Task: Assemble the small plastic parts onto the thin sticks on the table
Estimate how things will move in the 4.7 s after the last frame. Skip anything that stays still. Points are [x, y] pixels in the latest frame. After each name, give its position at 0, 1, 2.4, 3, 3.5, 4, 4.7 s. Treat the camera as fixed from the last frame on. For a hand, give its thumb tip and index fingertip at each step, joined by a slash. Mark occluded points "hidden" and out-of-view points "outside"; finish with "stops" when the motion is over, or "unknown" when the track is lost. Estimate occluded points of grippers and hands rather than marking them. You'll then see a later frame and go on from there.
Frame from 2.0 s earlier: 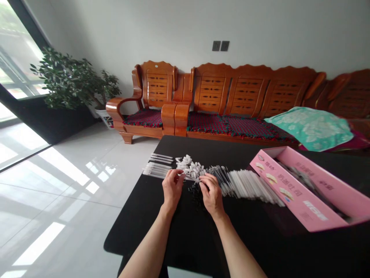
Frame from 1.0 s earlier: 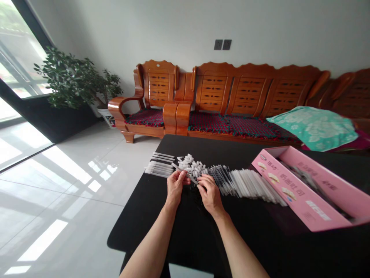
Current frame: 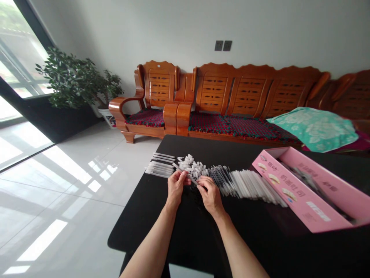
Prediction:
translucent white pen barrel: [186, 173] [185, 173] [185, 173] [183, 175] [169, 171] [180, 172] [186, 174]
thin dark pen refill: hidden hidden hidden hidden hidden [226, 177] [193, 180]
left hand: [187, 171]/[188, 175] [187, 171]/[188, 173] [186, 171]/[187, 174] [180, 169]/[182, 171] [170, 167]/[172, 168] [181, 171]/[183, 171] [185, 172]/[188, 169]
right hand: [199, 184]/[196, 185] [200, 184]/[195, 183] [199, 184]/[196, 184] [202, 184]/[200, 186] [211, 182]/[208, 184] [229, 180]/[226, 180] [198, 185]/[195, 187]

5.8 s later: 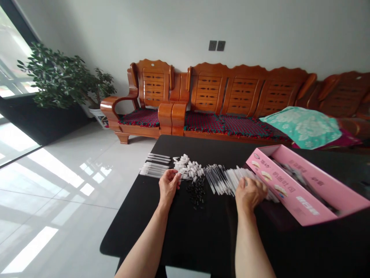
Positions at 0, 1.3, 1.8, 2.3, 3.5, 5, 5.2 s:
translucent white pen barrel: [175, 176] [152, 174] stops
translucent white pen barrel: [242, 178] [222, 182] [221, 183] [180, 180] [179, 174] stops
left hand: [181, 173]/[178, 173] [158, 179]/[162, 177] [167, 181]/[168, 180] [189, 180]/[190, 180] [183, 172]/[183, 175] [182, 172]/[183, 176] [178, 171]/[179, 174]
right hand: [243, 179]/[242, 180] [221, 178]/[219, 177] [218, 178]/[216, 177] [196, 183]/[192, 179] [194, 184]/[192, 185] [194, 184]/[194, 186] [199, 182]/[199, 183]

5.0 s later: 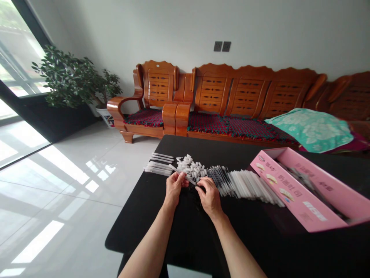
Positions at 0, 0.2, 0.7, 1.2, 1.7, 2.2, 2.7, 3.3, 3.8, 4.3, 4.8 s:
translucent white pen barrel: [183, 175] [182, 176] [183, 177] [170, 175] [186, 176] [187, 177] [185, 175] [185, 175] [184, 176] [175, 173] [175, 176]
thin dark pen refill: hidden hidden hidden [224, 173] [194, 178] [192, 181] [191, 182] [190, 181] [190, 182] hidden hidden
left hand: [186, 172]/[186, 176] [182, 171]/[183, 174] [184, 172]/[185, 174] [169, 169]/[170, 170] [192, 178]/[195, 175] [185, 173]/[188, 171] [184, 172]/[186, 173] [183, 171]/[186, 172] [184, 171]/[186, 173] [176, 168]/[178, 168] [182, 172]/[181, 171]
right hand: [198, 185]/[197, 187] [203, 183]/[202, 184] [200, 184]/[197, 182] [229, 182]/[226, 184] [200, 182]/[195, 181] [196, 185]/[193, 186] [195, 185]/[193, 192] [196, 185]/[193, 190] [195, 185]/[193, 191] [201, 183]/[199, 186] [243, 180]/[242, 182]

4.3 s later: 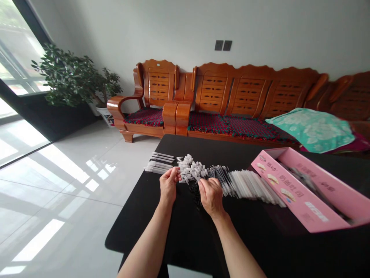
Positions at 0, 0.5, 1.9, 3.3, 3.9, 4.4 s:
translucent white pen barrel: [175, 172] [176, 176] [179, 177] [159, 173] [155, 177] [154, 183]
translucent white pen barrel: hidden [244, 180] [226, 183] [223, 183] [221, 183] [211, 184]
left hand: [176, 167]/[178, 167] [182, 171]/[181, 171] [188, 173]/[188, 171] [166, 176]/[169, 171] [168, 175]/[170, 175] [171, 177]/[172, 176]
right hand: [202, 182]/[199, 186] [244, 180]/[243, 182] [225, 180]/[222, 178] [223, 180]/[221, 179] [218, 180]/[217, 178] [209, 182]/[207, 179]

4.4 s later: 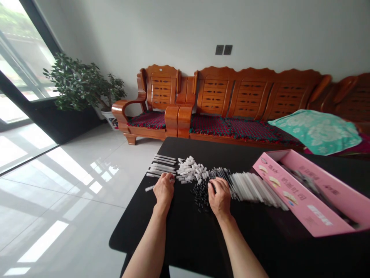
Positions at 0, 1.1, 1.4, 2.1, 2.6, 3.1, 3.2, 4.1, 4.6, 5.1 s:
translucent white pen barrel: [157, 185] [159, 176] stops
translucent white pen barrel: [213, 186] [187, 177] [187, 176] [187, 176] [186, 177] [187, 178] [187, 178] [179, 179] stops
left hand: [173, 180]/[174, 179] [189, 174]/[191, 176] [189, 174]/[191, 177] [189, 174]/[190, 177] [189, 174]/[190, 177] [189, 174]/[190, 178] [189, 174]/[190, 178] [181, 172]/[183, 175] stops
right hand: [211, 184]/[208, 182] [204, 185]/[200, 183] [203, 185]/[198, 186] [201, 186]/[199, 187] [200, 186]/[200, 185] [202, 186]/[201, 188] [201, 186]/[201, 187] [216, 182]/[214, 182] [208, 186]/[209, 189] [205, 186]/[200, 187]

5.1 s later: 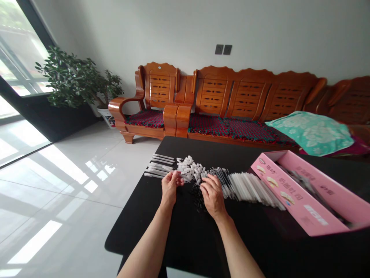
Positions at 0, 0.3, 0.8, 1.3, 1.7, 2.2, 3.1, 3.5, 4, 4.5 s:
translucent white pen barrel: [176, 177] [168, 173] [179, 173] [184, 176] [186, 179] stops
thin dark pen refill: hidden hidden [222, 180] [194, 182] [192, 184] [192, 183] [192, 183] hidden hidden hidden
left hand: [178, 171]/[180, 173] [166, 169]/[168, 170] [182, 172]/[183, 173] [183, 173]/[186, 171] [186, 174]/[189, 175] stops
right hand: [203, 186]/[198, 187] [217, 184]/[214, 185] [221, 183]/[220, 180] [200, 186]/[194, 185] [196, 187]/[194, 193] [196, 186]/[194, 193] [196, 187]/[192, 190] [194, 188]/[192, 193] stops

